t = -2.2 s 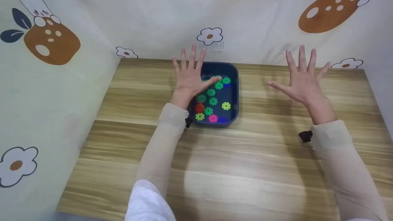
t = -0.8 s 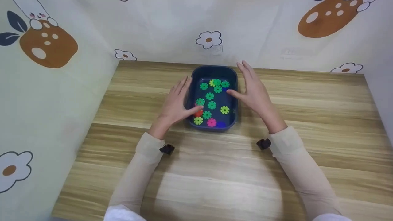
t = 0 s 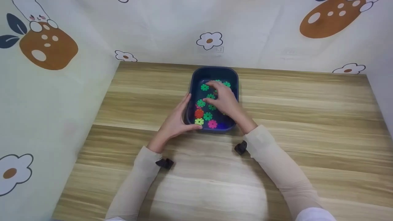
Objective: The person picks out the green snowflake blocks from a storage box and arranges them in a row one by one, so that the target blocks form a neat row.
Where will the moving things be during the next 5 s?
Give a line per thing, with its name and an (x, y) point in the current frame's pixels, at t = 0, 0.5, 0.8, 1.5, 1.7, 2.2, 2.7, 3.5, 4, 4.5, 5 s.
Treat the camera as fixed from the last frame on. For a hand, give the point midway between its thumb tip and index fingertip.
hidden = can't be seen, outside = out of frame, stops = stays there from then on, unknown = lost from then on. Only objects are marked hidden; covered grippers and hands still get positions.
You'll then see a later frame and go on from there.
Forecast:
green snowflake block: (201, 103) (201, 103) (202, 104) (205, 93) (211, 88) (232, 77) (247, 75) (251, 84) stops
right hand: (202, 93) (199, 101) (200, 104) (204, 91) (211, 85) (232, 75) (247, 74) (251, 83) (251, 86) (253, 83) (247, 78)

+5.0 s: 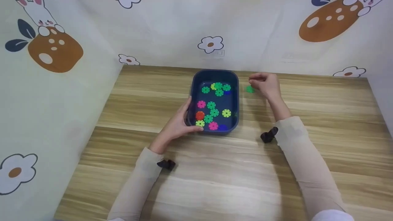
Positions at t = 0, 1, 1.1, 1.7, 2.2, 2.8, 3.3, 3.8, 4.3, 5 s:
green snowflake block: (211, 105) (211, 105) (211, 105) (211, 105) (212, 108) (211, 113) (210, 105) (215, 92) (231, 80) (252, 79)
right hand: (248, 81) (217, 87) (214, 88) (205, 98) (207, 108) (205, 110) (204, 102) (213, 89) (230, 79) (251, 79)

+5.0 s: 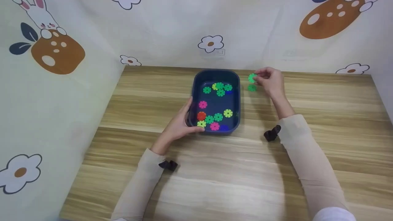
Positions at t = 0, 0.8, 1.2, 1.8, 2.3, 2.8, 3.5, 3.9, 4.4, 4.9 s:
green snowflake block: (252, 78) (261, 87) stops
right hand: (252, 78) (262, 87) (262, 85) (249, 78) (234, 81) (218, 91) (204, 107) (205, 116) stops

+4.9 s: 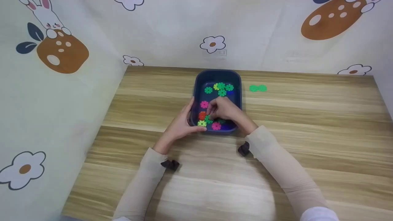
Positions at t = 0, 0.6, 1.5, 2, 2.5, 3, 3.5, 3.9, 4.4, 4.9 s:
green snowflake block: (208, 119) (211, 107) (247, 77) (265, 80) (271, 88) stops
right hand: (207, 119) (208, 106) (248, 76) (266, 79) (272, 87) (272, 89) (270, 86) (255, 80) (230, 87) (213, 102)

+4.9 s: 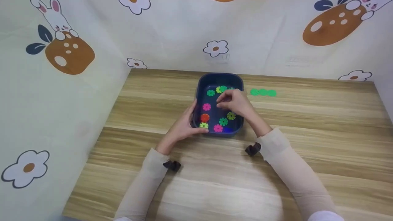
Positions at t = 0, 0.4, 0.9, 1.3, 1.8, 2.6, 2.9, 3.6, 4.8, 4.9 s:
green snowflake block: (223, 122) (223, 122) (221, 127) (218, 129) (215, 127) (215, 115) (220, 107) (250, 84) (281, 93) (280, 94)
right hand: (215, 105) (211, 118) (217, 124) (215, 129) (213, 129) (211, 114) (217, 105) (250, 83) (282, 95) (282, 95)

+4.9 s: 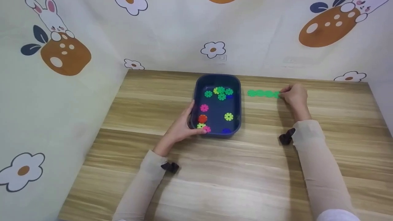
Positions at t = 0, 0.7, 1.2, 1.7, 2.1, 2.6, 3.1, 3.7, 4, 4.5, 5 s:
green snowflake block: (208, 94) (208, 94) (208, 94) (208, 94) (208, 94) (208, 94) (207, 101) (209, 108) (206, 109) (205, 103) (217, 90)
right hand: (279, 96) (275, 87) (260, 81) (243, 80) (227, 81) (210, 88) (206, 99) (207, 109) (205, 109) (204, 102) (219, 88)

